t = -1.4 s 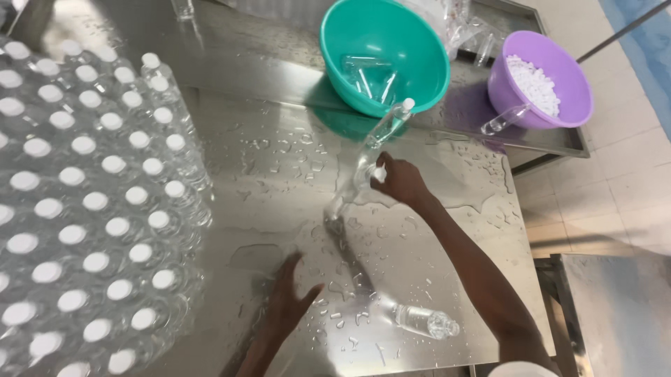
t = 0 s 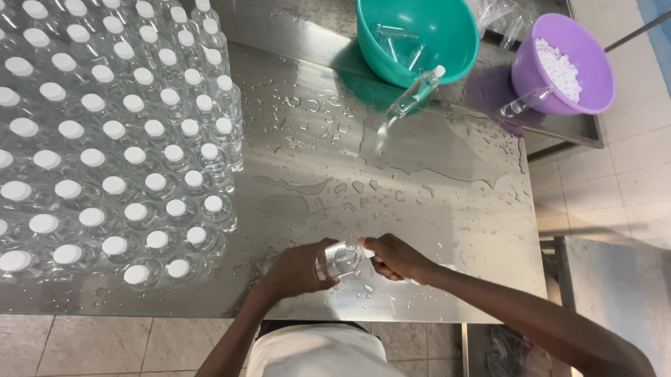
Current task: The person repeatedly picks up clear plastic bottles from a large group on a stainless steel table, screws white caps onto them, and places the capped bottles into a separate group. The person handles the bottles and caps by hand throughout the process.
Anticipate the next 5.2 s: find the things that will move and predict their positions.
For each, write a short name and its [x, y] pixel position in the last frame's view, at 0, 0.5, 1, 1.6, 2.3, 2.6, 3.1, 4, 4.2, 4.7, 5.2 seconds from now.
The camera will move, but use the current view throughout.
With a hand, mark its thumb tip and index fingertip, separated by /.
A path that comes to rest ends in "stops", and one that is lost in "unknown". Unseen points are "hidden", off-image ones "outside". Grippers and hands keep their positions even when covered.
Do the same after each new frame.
clear plastic bottle with white cap: [340, 260] [328, 292] [328, 274] [305, 229] [228, 194] stops
clear plastic bottle: [413, 96] [413, 96] [413, 96] [413, 96] [413, 96] [410, 96] [381, 136] [308, 221] [312, 220] [316, 221] [321, 223]
white bottle cap: [439, 71] [439, 71] [439, 71] [439, 71] [439, 71] [436, 72] [405, 114] [320, 187] [324, 189] [334, 193] [339, 186]
left hand: [336, 284]/[339, 245] [324, 317]/[347, 291] [337, 291]/[355, 262] [320, 237]/[305, 208] [278, 240]/[272, 232] [294, 251]/[278, 238] [352, 217]/[325, 185] [326, 236]/[304, 218] [323, 235]/[303, 216] [321, 240]/[309, 215] [341, 249]/[322, 211]
right hand: [365, 240]/[382, 262] [371, 273]/[381, 273] [366, 256]/[370, 240] [320, 195]/[332, 208] [298, 141]/[299, 136] [416, 82]/[448, 52] [383, 137]/[417, 86] [374, 220]/[380, 193] [368, 221]/[371, 195] [362, 221]/[360, 201] [390, 208]/[386, 193]

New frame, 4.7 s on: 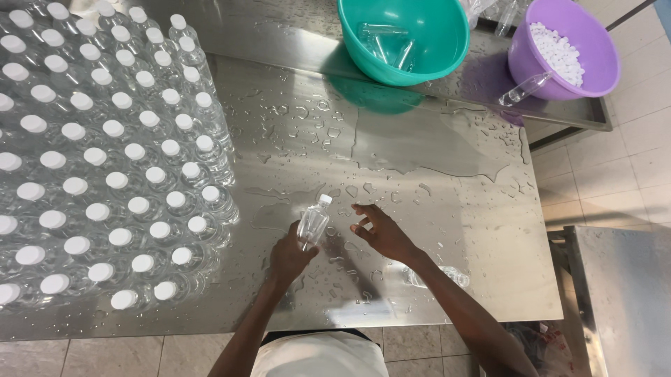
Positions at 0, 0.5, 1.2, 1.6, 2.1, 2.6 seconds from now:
clear plastic bottle: [311, 228] [316, 231] [353, 290] [378, 323] [397, 308] [403, 311]
white bottle cap: [325, 200] [328, 194] [412, 269] [448, 316] [519, 336] [513, 347]
left hand: [316, 248]/[303, 223] [334, 257]/[315, 219] [345, 313]/[374, 282] [356, 329]/[396, 328] [415, 330]/[422, 300] [423, 333]/[421, 299]
right hand: [354, 228]/[352, 207] [380, 214]/[376, 199] [410, 273]/[399, 269] [449, 311]/[433, 306] [495, 332]/[498, 313] [489, 345]/[490, 325]

